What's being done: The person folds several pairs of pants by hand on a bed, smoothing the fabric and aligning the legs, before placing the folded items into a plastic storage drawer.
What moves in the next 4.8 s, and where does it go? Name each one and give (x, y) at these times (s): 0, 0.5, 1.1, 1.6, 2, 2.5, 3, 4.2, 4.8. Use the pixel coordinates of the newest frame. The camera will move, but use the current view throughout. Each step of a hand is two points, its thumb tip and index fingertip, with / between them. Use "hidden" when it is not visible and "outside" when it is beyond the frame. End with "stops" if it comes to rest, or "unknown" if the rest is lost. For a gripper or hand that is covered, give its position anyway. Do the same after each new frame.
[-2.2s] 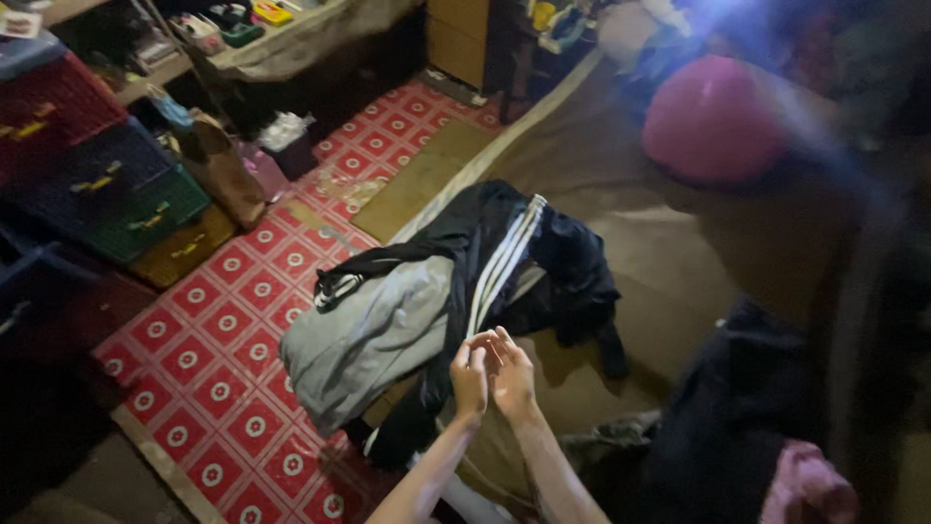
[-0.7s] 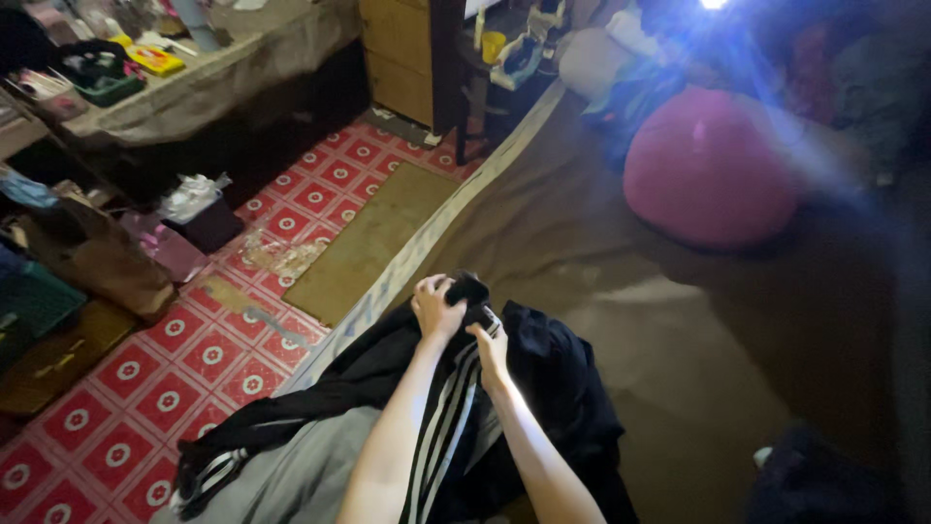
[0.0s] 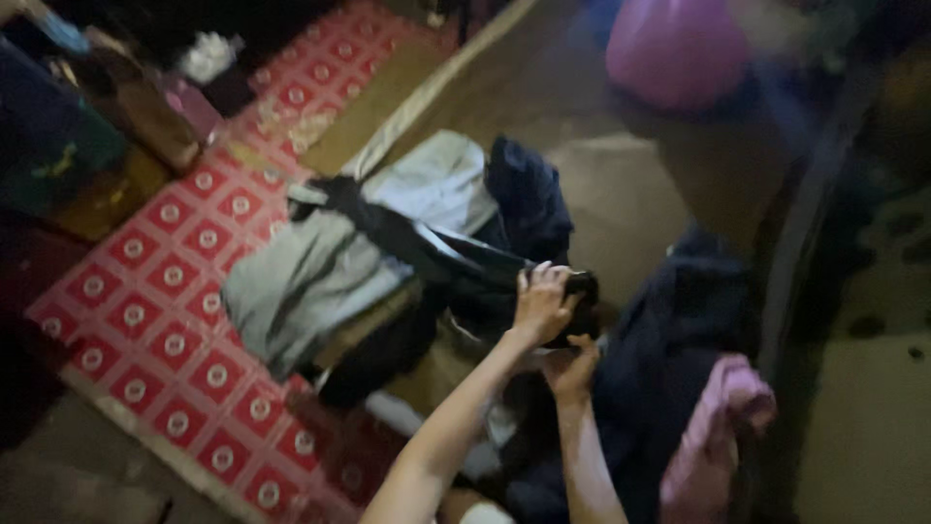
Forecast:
black track pants with white stripes: (444, 284) (444, 346) (457, 317) (479, 300) (517, 294) (509, 285) (463, 300) (439, 286) (443, 267)
left hand: (582, 295)/(570, 271) (536, 457)/(527, 428) (545, 402)/(547, 415) (605, 365)/(612, 369) (580, 363)/(586, 371) (426, 367)/(426, 368) (292, 330)/(272, 360) (228, 289)/(225, 289) (264, 269)/(219, 262)
right hand: (575, 337)/(565, 318) (545, 439)/(538, 432) (557, 340)/(564, 325) (586, 289)/(593, 279) (605, 295)/(603, 270) (439, 339)/(426, 317) (344, 319)/(347, 322) (271, 258)/(273, 257) (284, 248)/(275, 234)

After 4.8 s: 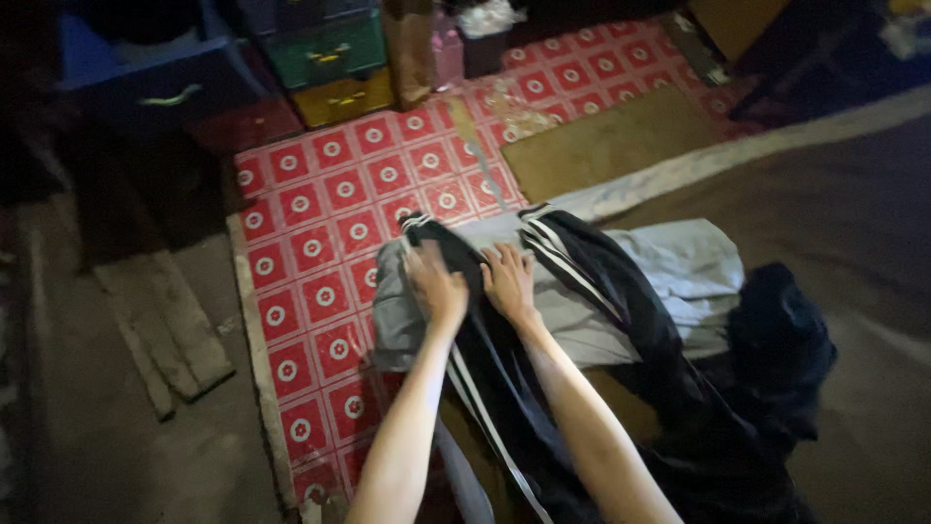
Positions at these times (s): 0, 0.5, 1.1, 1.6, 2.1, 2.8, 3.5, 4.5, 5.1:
black track pants with white stripes: (647, 429) (606, 469) (613, 447) (596, 438) (590, 435) (587, 416) (579, 425) (572, 476) (586, 469)
left hand: (455, 273)/(426, 244) (582, 278)/(556, 273) (588, 314)/(549, 293) (496, 263)/(506, 257) (497, 235)/(510, 230) (606, 413)/(604, 371) (561, 428)/(542, 409) (491, 511)/(500, 499) (505, 284)/(503, 280)
right hand: (486, 269)/(488, 249) (647, 319)/(653, 306) (569, 372)/(569, 340) (593, 320)/(613, 290) (571, 329)/(579, 294) (661, 450)/(682, 419) (759, 519)/(769, 522) outside (589, 392)/(594, 378)

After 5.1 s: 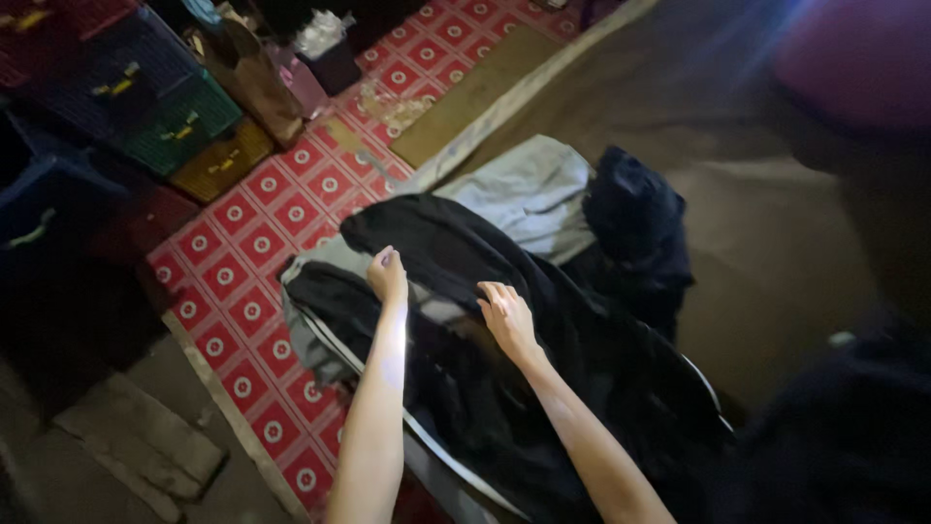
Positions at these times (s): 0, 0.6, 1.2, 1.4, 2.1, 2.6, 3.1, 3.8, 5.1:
black track pants with white stripes: (502, 371) (468, 344) (453, 324) (440, 319) (465, 352) (480, 338) (475, 346) (469, 353) (476, 364)
left hand: (393, 250)/(393, 247) (341, 234)/(346, 236) (328, 201)/(319, 198) (317, 215)/(294, 207) (415, 363)/(388, 341) outside/(605, 476) (650, 507)/(658, 486) (447, 345)/(467, 335) (420, 334)/(397, 324)
right hand: (480, 305)/(481, 292) (408, 309)/(411, 304) (383, 178)/(393, 175) (375, 175)/(380, 163) (493, 444)/(488, 410) (651, 372)/(666, 362) (646, 368)/(659, 367) outside/(613, 501) (399, 242)/(413, 223)

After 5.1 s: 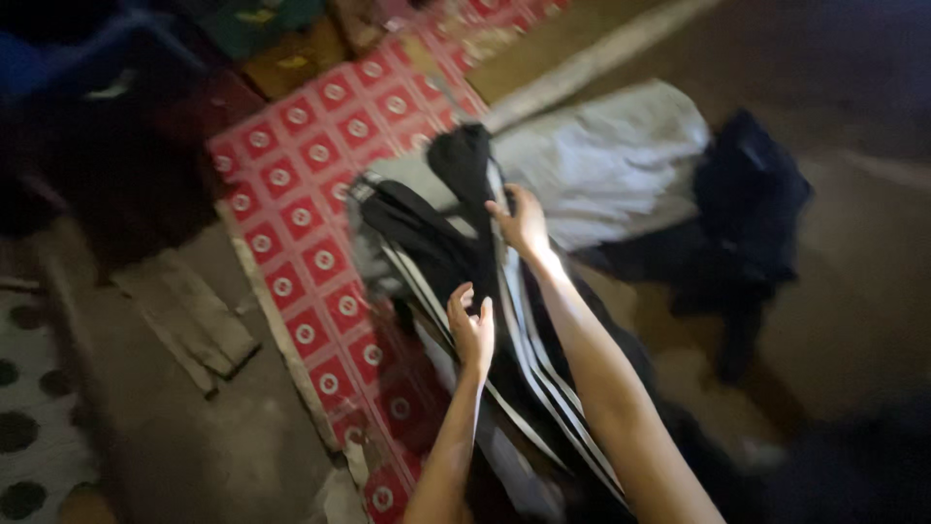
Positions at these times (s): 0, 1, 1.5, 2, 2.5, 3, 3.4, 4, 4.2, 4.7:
black track pants with white stripes: (531, 342) (500, 304) (501, 294) (493, 295) (495, 287) (487, 296) (507, 306) (507, 351) (506, 339) (528, 335)
left hand: (487, 300)/(467, 284) (378, 173)/(370, 161) (385, 168)/(381, 158) (393, 157)/(377, 140) (387, 164)/(379, 171) (350, 172)/(350, 176) (440, 254)/(427, 265) (447, 314)/(442, 327) (459, 324)/(452, 335) (657, 495)/(672, 456)
right hand: (489, 203)/(507, 187) (489, 158)/(485, 147) (489, 156)/(488, 147) (469, 160)/(473, 128) (397, 241)/(384, 199) (381, 248)/(378, 225) (542, 368)/(552, 345) (557, 471)/(561, 463) (637, 462)/(641, 447) (662, 462)/(677, 475)

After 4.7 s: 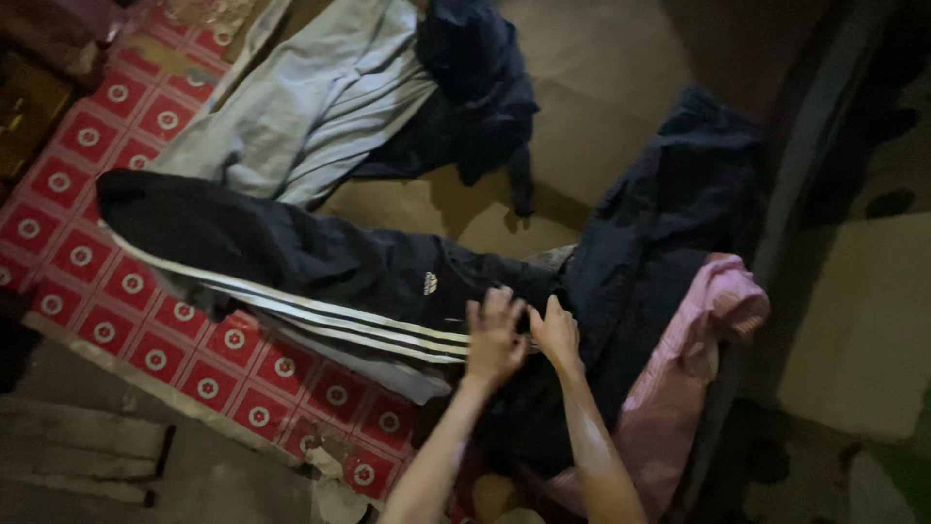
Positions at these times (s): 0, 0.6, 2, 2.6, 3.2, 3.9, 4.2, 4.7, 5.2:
black track pants with white stripes: (356, 277) (375, 269) (366, 287) (449, 287) (453, 283) (461, 289) (461, 289) (346, 269) (295, 278)
left hand: (523, 339)/(518, 301) (572, 334)/(573, 305) (594, 366)/(573, 310) (667, 284)/(661, 256) (699, 278)/(698, 271) (495, 306)/(478, 277) (306, 307)/(294, 326) (203, 281)/(205, 286) (148, 219)/(158, 208)
right hand: (527, 308)/(549, 308) (585, 290)/(594, 282) (584, 277)/(592, 275) (689, 291)/(667, 284) (676, 294)/(669, 274) (494, 299)/(484, 281) (380, 287)/(356, 271) (219, 197)/(210, 186) (189, 232)/(204, 201)

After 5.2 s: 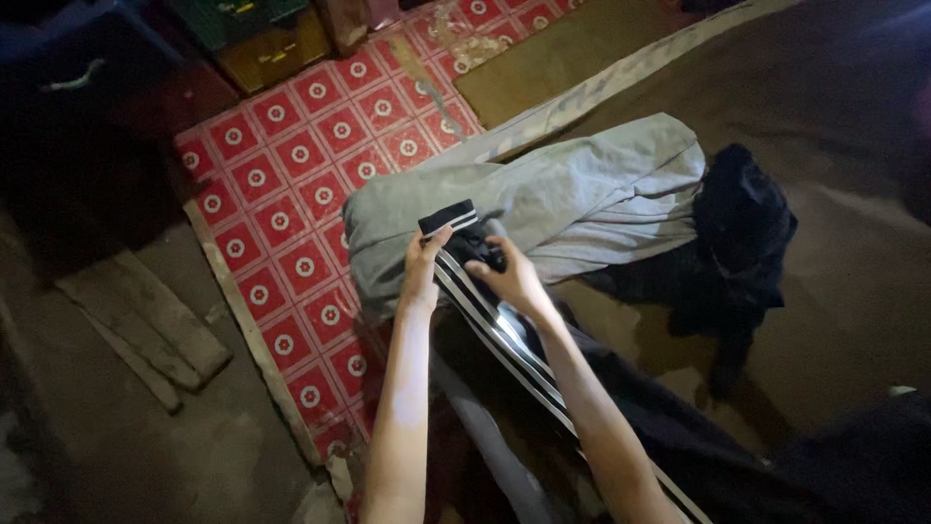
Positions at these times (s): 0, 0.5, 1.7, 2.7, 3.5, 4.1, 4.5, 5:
black track pants with white stripes: (618, 400) (641, 417) (641, 402) (700, 462) (752, 480) (706, 479) (714, 487) (726, 506)
left hand: (441, 233)/(442, 223) (454, 250)/(446, 267) (442, 231)/(396, 234) (562, 366)/(580, 345) (690, 488)/(702, 444) (650, 423)/(618, 386) (637, 420)/(601, 380) (685, 455)/(665, 424)
right hand: (471, 266)/(488, 243) (513, 277)/(524, 254) (619, 382)/(642, 371) (584, 395)/(616, 382) (716, 453)/(692, 434) outside (686, 467)/(730, 458) (723, 518)/outside

